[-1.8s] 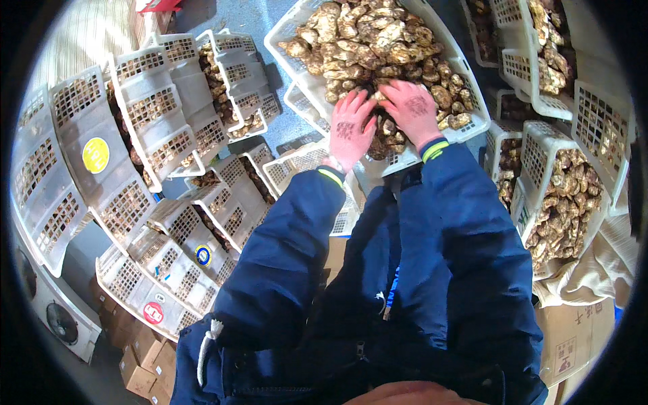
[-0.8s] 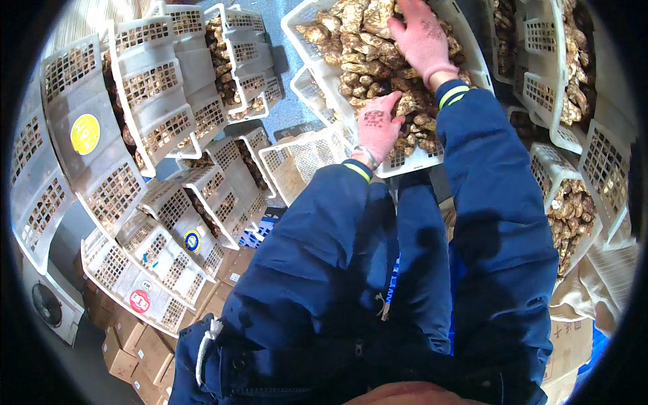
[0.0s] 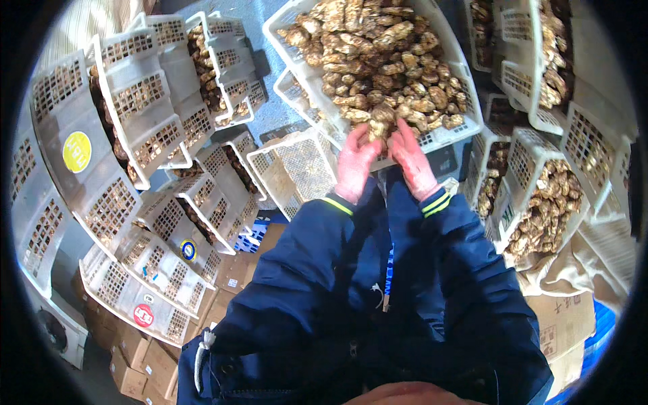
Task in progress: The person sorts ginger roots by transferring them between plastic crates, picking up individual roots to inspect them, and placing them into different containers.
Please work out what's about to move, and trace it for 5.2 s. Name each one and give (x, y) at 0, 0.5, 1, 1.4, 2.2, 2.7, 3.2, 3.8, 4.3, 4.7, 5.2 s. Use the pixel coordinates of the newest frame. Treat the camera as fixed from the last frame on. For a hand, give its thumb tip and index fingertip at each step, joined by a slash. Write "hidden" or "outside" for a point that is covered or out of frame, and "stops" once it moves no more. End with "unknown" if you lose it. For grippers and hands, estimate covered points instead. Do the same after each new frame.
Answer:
thick brown ginger root: (381, 124) (474, 184) (461, 207) (441, 180) (435, 142) (419, 91) (414, 89) (414, 89) (414, 89) hidden hidden
small brown ginger root: hidden hidden hidden hidden (407, 118) (328, 125) hidden hidden hidden hidden hidden
left hand: (378, 145)/(367, 127) (412, 183)/(406, 157) (399, 120)/(402, 104) (404, 121)/(409, 90) (409, 137)/(410, 131) (318, 129)/(321, 122) (361, 113)/(360, 87) (390, 149)/(395, 121) (382, 139)/(370, 109) (390, 143)/(386, 118) (351, 150)/(340, 130)
right hand: (398, 144)/(402, 120) (464, 189)/(469, 164) (458, 206)/(455, 186) (436, 178)/(434, 160) (431, 141)/(433, 135) (408, 123)/(414, 100) (418, 122)/(415, 97) (415, 137)/(410, 124) (414, 88)/(417, 79) (403, 41)/(397, 24) (370, 125)/(372, 115)

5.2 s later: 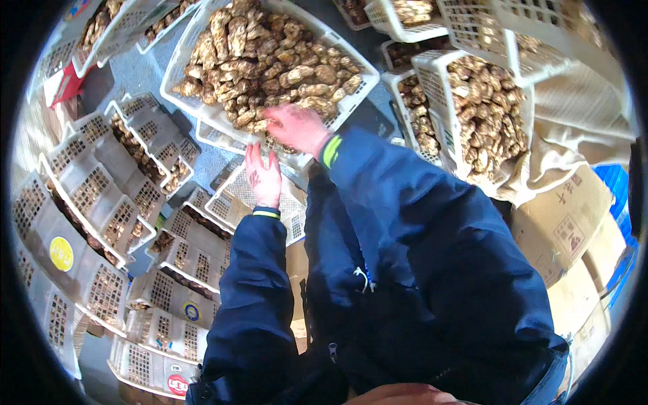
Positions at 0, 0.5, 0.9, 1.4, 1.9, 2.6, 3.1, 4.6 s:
white plastic crate: (265, 73) (257, 79) (266, 97) (271, 98) stops
white plastic crate: (258, 197) (258, 197) (258, 197) (253, 209) (243, 224) (245, 116) (229, 184) (266, 226)
left hand: (274, 157)/(256, 144) (225, 133)/(223, 128) (245, 155)/(243, 151) (281, 227)/(284, 227) (298, 262)/(300, 257) (235, 206)/(234, 198) (239, 266)/(236, 257) (298, 305)/(295, 298)
right hand: (271, 127)/(272, 118) (340, 106)/(338, 105) (343, 121)/(345, 116) (310, 192)/(312, 198) (265, 198)/(272, 194) (347, 103)/(340, 107) (347, 171)/(341, 159) (224, 40)/(237, 18)

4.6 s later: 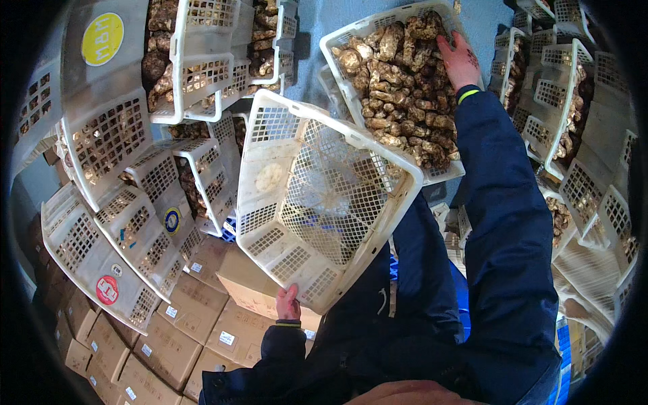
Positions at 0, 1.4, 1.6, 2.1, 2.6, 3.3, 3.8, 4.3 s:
white plastic crate: (326, 200) (430, 97) stops
white plastic crate: (555, 218) (555, 218) (555, 218) (525, 231) (524, 233) (499, 302) (392, 376) (336, 372)
left hand: (293, 287)/(291, 278) (325, 150)/(322, 141) (315, 136)/(304, 121) (538, 217)/(549, 202) (543, 186)/(541, 172) (469, 331)/(454, 326) outside/(285, 399) outside
right hand: (439, 38)/(454, 32) (465, 257)/(463, 251) (454, 286)/(454, 278) (478, 268)/(475, 266) (489, 275)/(477, 269) (487, 289)/(484, 285) (515, 273)/(514, 261) (450, 203)/(446, 190)

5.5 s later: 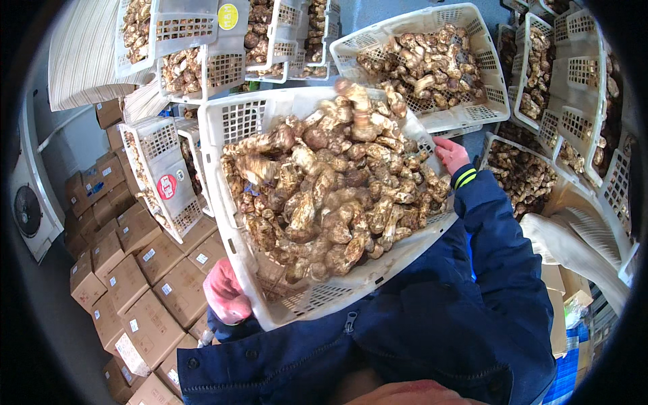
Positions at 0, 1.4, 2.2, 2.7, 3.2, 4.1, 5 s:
white plastic crate: (326, 200) (335, 159) (351, 162) (350, 164) (350, 164) (353, 161) (325, 171)
left hand: (243, 316)/(240, 276) (285, 217)/(283, 218) (297, 213)/(296, 217) (299, 213)/(297, 218) (297, 212)/(296, 213) (298, 210)/(297, 209) (227, 210)/(236, 217)
right hand: (435, 149)/(431, 139) (425, 151)/(424, 143) (411, 128)/(412, 116) (437, 100)/(436, 100) (404, 125)/(401, 118) (463, 121)/(458, 122) (445, 158)/(447, 145)

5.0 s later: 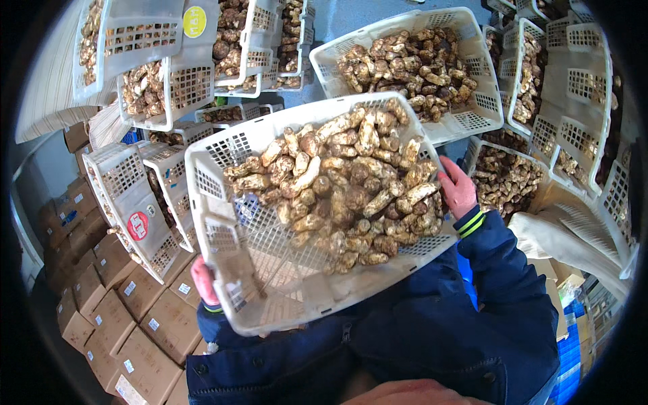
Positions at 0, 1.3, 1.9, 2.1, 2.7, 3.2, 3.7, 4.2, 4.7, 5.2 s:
white plastic crate: (319, 208) (354, 211) (349, 225) (332, 231) (319, 193) (321, 190) (321, 200) stops
left hand: (209, 257)/(221, 262) (182, 229)/(205, 247) (190, 251)/(208, 274) (187, 271)/(203, 289) (247, 241)/(245, 239) (262, 232)/(259, 229) (267, 237)/(264, 238) (266, 237)/(266, 239) (266, 234)/(265, 236) (261, 242)/(262, 240)
right hand: (442, 175)/(443, 160) (441, 175)/(433, 166) (447, 179)/(440, 172) (440, 186)/(435, 179) (422, 190)/(423, 177) (418, 135)/(420, 110) (458, 75)/(458, 51) (389, 137)/(380, 125) (391, 146)/(386, 134) (424, 137)/(430, 121)

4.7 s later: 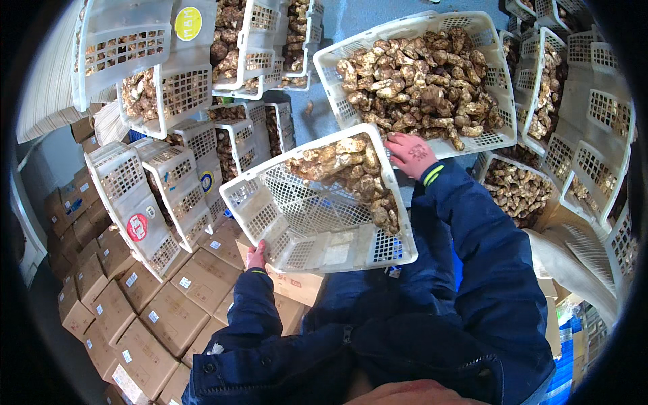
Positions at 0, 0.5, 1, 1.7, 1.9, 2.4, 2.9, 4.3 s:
white plastic crate: (324, 202) (322, 206) (310, 237) (315, 244) (315, 239) (318, 239) (300, 248) (256, 207)
left hand: (261, 240)/(261, 242) (256, 249)/(257, 247) (188, 279)/(201, 286) (134, 260)/(161, 253) (145, 242)/(174, 255) (148, 241)/(179, 252) (156, 261)/(182, 270) (258, 251)/(256, 258)
right hand: (392, 158)/(387, 144) (428, 150)/(435, 132) (451, 188)/(450, 174) (444, 195)/(437, 185) (436, 189)/(431, 184) (447, 191)/(440, 187) (424, 191)/(417, 187) (388, 110)/(407, 106)

